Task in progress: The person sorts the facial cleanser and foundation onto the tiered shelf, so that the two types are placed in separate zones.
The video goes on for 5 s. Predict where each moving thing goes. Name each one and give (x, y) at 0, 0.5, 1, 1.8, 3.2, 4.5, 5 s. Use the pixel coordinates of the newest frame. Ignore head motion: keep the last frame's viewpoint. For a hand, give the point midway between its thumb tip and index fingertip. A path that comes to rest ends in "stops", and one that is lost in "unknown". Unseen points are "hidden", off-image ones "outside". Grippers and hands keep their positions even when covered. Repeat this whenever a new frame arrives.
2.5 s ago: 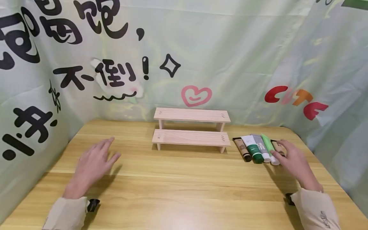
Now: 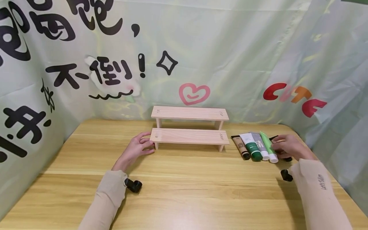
light green cleanser tube: (268, 146) (267, 147) (266, 140) (264, 128) (238, 110) (209, 103) (198, 102)

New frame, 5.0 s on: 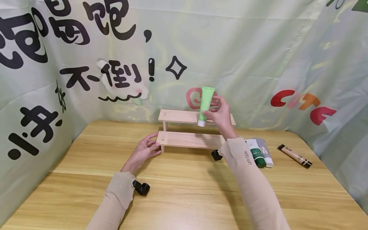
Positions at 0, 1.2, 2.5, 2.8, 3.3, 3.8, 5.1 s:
light green cleanser tube: (205, 106) (182, 100) stops
right hand: (211, 104) (187, 99) (207, 102) (219, 102) (237, 105) (255, 109) (273, 141)

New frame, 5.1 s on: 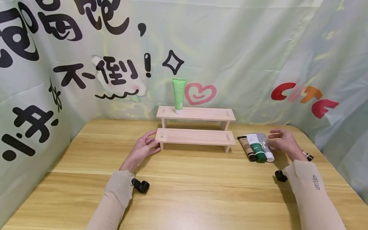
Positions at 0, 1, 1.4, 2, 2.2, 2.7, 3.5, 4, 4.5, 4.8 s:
lavender cleanser tube: (266, 147) (267, 141) (266, 134) (259, 123) (255, 119) (248, 111) (233, 101) (222, 96) (209, 94) (205, 95)
right hand: (274, 136) (275, 139) (274, 131) (266, 119) (262, 116) (253, 108) (239, 100) (228, 95) (213, 97) (209, 98)

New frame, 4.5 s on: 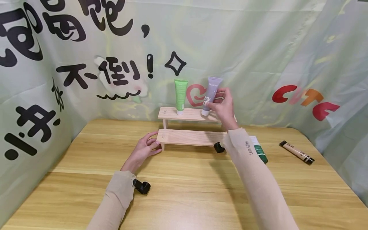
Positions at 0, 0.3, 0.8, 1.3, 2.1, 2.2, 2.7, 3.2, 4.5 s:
white and dark green cleanser tube: (259, 149) (259, 149) (259, 149) (259, 149) (259, 149) (259, 149) (258, 149) (257, 145) (244, 109)
right hand: (214, 98) (211, 99) (214, 102) (244, 108) (263, 131) (263, 133) (263, 143) (263, 141) (251, 107)

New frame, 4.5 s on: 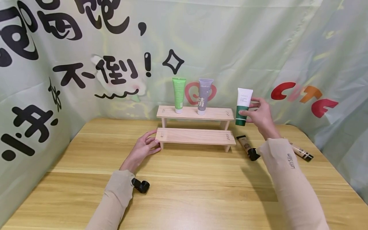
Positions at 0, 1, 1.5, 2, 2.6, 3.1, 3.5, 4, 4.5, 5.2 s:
white and dark green cleanser tube: (243, 107) (226, 98) stops
beige foundation tube with black cap: (245, 145) (245, 145) (245, 145) (245, 145) (245, 145) (246, 148) (248, 140) (239, 128) (221, 124) (200, 120)
right hand: (249, 104) (231, 98) (234, 101) (254, 118) (256, 136) (250, 143) (252, 135) (244, 123) (226, 118) (205, 118)

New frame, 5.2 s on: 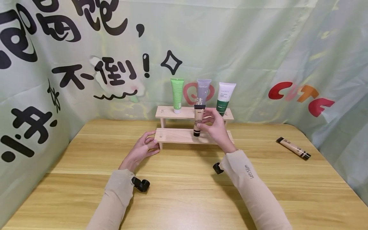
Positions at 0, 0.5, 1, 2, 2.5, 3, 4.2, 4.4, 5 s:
beige foundation tube with black cap: (198, 120) (186, 123) (181, 125) stops
beige foundation tube with black cap: (294, 148) (294, 148) (294, 148) (294, 148) (294, 148) (294, 148) (279, 149) (272, 147) (255, 138)
right hand: (203, 118) (190, 122) (186, 125) (240, 127) (271, 130) (297, 132) (284, 144) (276, 142) (258, 133)

